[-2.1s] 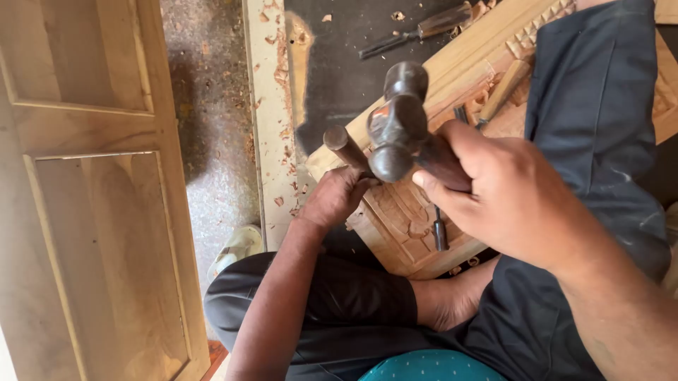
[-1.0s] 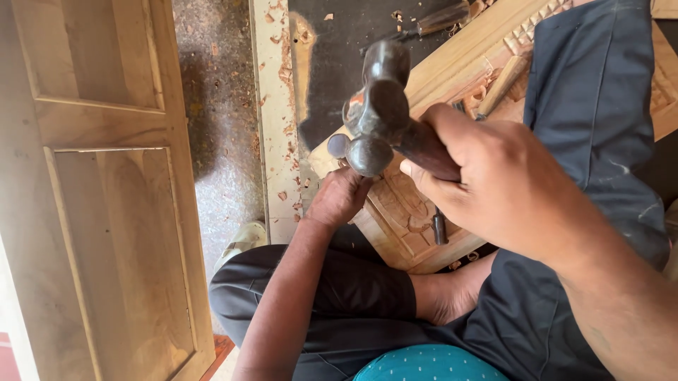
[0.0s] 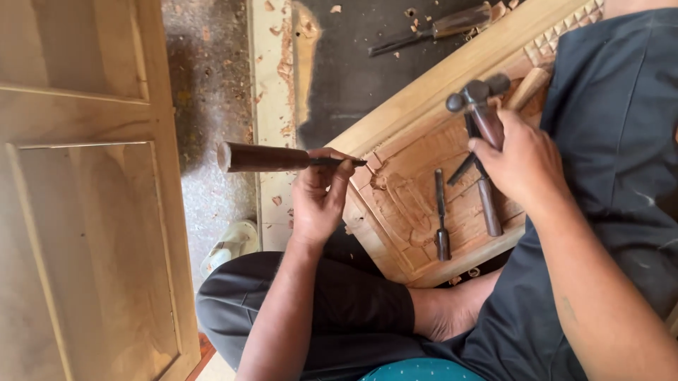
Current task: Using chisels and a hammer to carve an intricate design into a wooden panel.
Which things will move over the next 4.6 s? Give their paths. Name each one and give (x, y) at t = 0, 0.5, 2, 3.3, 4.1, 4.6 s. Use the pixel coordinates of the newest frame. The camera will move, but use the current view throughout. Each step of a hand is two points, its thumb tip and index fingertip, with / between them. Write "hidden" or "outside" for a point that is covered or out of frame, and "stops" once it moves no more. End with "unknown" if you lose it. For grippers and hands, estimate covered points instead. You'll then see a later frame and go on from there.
ball-peen hammer with reddish-brown handle: (485, 119) (473, 116) (499, 143) (592, 66) (598, 70) outside
long chisel with thick dark brown handle: (295, 160) (322, 156) (604, 158) (610, 96) (574, 106) (635, 208)
small chisel with short dark handle: (441, 216) (441, 216) (441, 216) (453, 230) (469, 146) (519, 144)
left hand: (347, 166)/(342, 158) (364, 173)/(359, 162) (425, 271)/(417, 228) (459, 257)/(438, 232) (449, 173)/(435, 156) (398, 183)/(381, 150)
right hand: (471, 143)/(494, 129) (468, 146)/(491, 108) (554, 156)/(544, 148) (543, 93)/(577, 100) (540, 93)/(557, 93) (612, 152)/(607, 132)

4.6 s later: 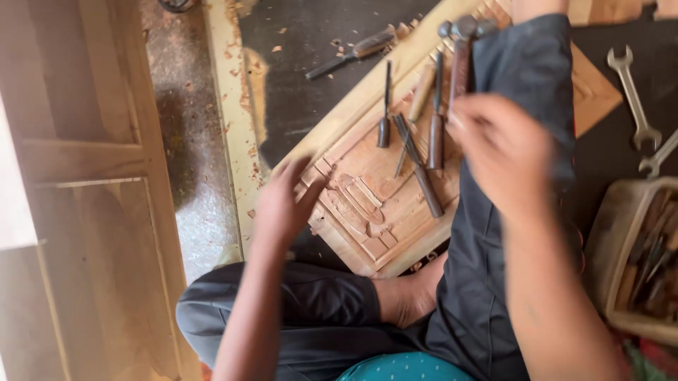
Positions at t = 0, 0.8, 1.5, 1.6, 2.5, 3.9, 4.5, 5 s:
carved wooden panel: (436, 138) (436, 138) (436, 138) (436, 138) (436, 138) (418, 154) stops
left hand: (324, 179)/(309, 154) (265, 245)/(257, 236) (367, 275)/(348, 228) (367, 273)/(348, 226) (377, 282)/(376, 257) (360, 284)/(354, 264) (333, 267)/(340, 226) (323, 232)/(316, 196)
right hand: (457, 120)/(457, 107) outside outside outside (563, 148)/(563, 142) (555, 159)/(553, 146) (507, 159)/(517, 151) (514, 153)/(520, 148)

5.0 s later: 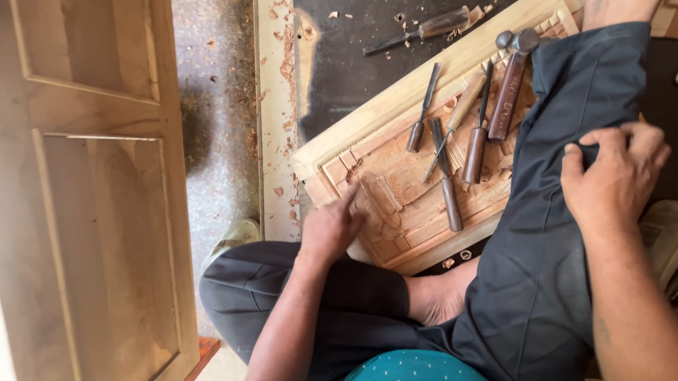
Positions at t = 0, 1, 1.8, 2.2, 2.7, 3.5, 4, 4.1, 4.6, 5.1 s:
ball-peen hammer with reddish-brown handle: (512, 78) (512, 78) (514, 84) (517, 84) (527, 77) (591, 70) (623, 247) (613, 247) (593, 232) (595, 233)
left hand: (364, 220)/(361, 182) (365, 233)/(367, 217) (358, 207)/(352, 205) (349, 197)/(342, 195) (378, 257)/(379, 240) (393, 270)/(383, 260) (387, 268)/(388, 252) (389, 268)/(391, 241) (396, 273)/(395, 246) (398, 267)/(381, 229)
right hand: (582, 162)/(592, 158) (524, 146)/(533, 139) (496, 121)/(500, 114) (491, 128)/(503, 127) (500, 121)/(506, 124) (589, 97)/(592, 67) (587, 263)/(593, 261) (577, 258)/(580, 253) (559, 247)/(568, 237) (561, 244)/(569, 238)

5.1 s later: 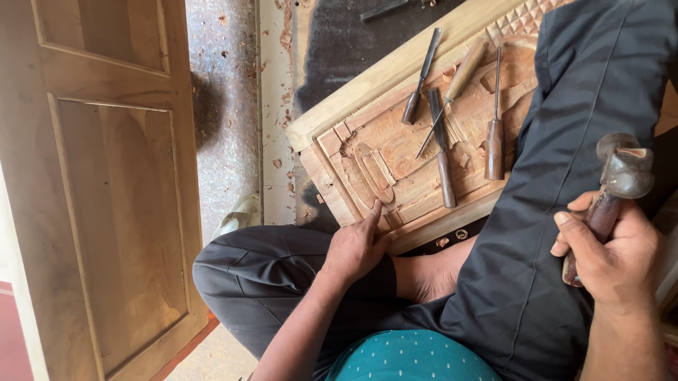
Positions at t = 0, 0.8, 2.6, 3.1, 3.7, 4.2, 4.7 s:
ball-peen hammer with reddish-brown handle: (608, 203) (533, 170) (498, 72) (498, 72) (535, 68) (602, 162) (560, 214)
wide chisel with yellow wooden handle: hidden hidden hidden (428, 329) (355, 181) (371, 169) (369, 187)
left hand: (392, 237)/(376, 198) (385, 157)/(383, 145) (350, 192)/(352, 177) (370, 289)/(386, 266) (353, 206)/(351, 199) (359, 203)/(360, 187) (356, 204)/(359, 197)
right hand: (562, 215)/(572, 208) (539, 177)/(538, 172) (659, 260)/(677, 246) (422, 289)/(418, 284) (483, 122)/(520, 90) (529, 192)/(535, 150) (453, 229)/(463, 228)

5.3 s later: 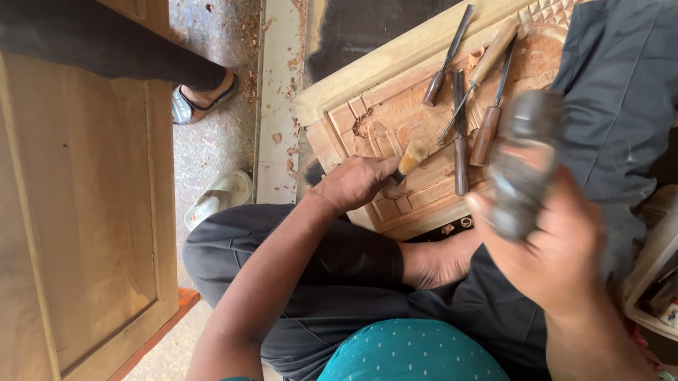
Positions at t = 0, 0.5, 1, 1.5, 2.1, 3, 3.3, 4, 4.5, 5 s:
ball-peen hammer with reddish-brown handle: (524, 185) (454, 173) (470, 173) (537, 205) (540, 212) (526, 210) (522, 207) (516, 198) (455, 189) (450, 203)
wide chisel with yellow wooden handle: (407, 165) (403, 167) (402, 162) (413, 162) (433, 155) (432, 155) (432, 152) (430, 168) (422, 177) (414, 185)
left hand: (389, 180)/(394, 170) (386, 182)/(397, 171) (391, 181)/(396, 170) (401, 184)/(406, 172) (406, 182)/(415, 158) (405, 180)/(413, 161) (408, 182)/(416, 159) (398, 184)/(413, 170) (402, 195)/(407, 186) (402, 194)/(399, 186)
right hand: (472, 201)/(501, 180) (449, 196)/(472, 184) (457, 197)/(490, 188) (501, 221)/(530, 209) (507, 229)/(531, 220) (501, 229)/(525, 217) (500, 228)/(523, 215) (495, 220)/(523, 212) (471, 220)/(496, 200) (465, 233)/(488, 227)

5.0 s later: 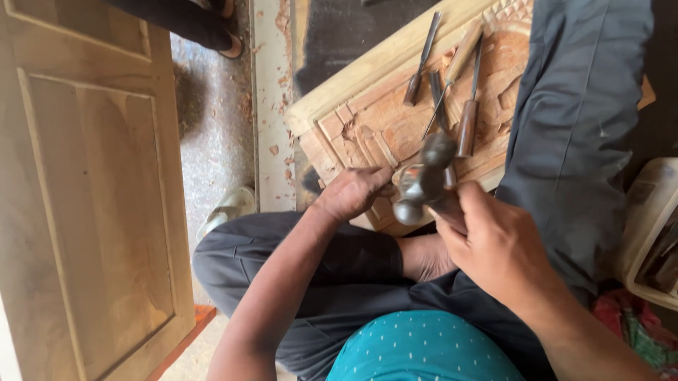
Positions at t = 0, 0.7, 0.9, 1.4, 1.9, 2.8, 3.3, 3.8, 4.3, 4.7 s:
ball-peen hammer with reddish-brown handle: (436, 196) (420, 211) (416, 218) (468, 207) (494, 212) (480, 186) (450, 189) (427, 215) (422, 202) (442, 213)
small chisel with short dark handle: (422, 60) (422, 60) (422, 60) (422, 60) (422, 60) (422, 60) (422, 60) (422, 60) (423, 35) (403, 116)
wide chisel with yellow wooden handle: (398, 180) (383, 187) (378, 189) (367, 194) (407, 149) (403, 153) (358, 114) outside stops
left hand: (388, 190)/(385, 183) (379, 193)/(389, 183) (377, 194)/(385, 186) (360, 199)/(365, 193) (383, 169)/(394, 161) (387, 176)/(395, 159) (371, 149)/(371, 137) (366, 44)/(373, 35) (421, 39)/(402, 32) (400, 123)/(392, 119)
right hand: (438, 212)/(457, 202) (433, 232)/(447, 218) (429, 235)/(441, 220) (460, 224)/(475, 214) (471, 230)/(486, 211) (450, 203)/(470, 188) (446, 216)/(458, 200) (427, 235)/(433, 208) (418, 218)/(430, 195) (431, 199)/(439, 172)

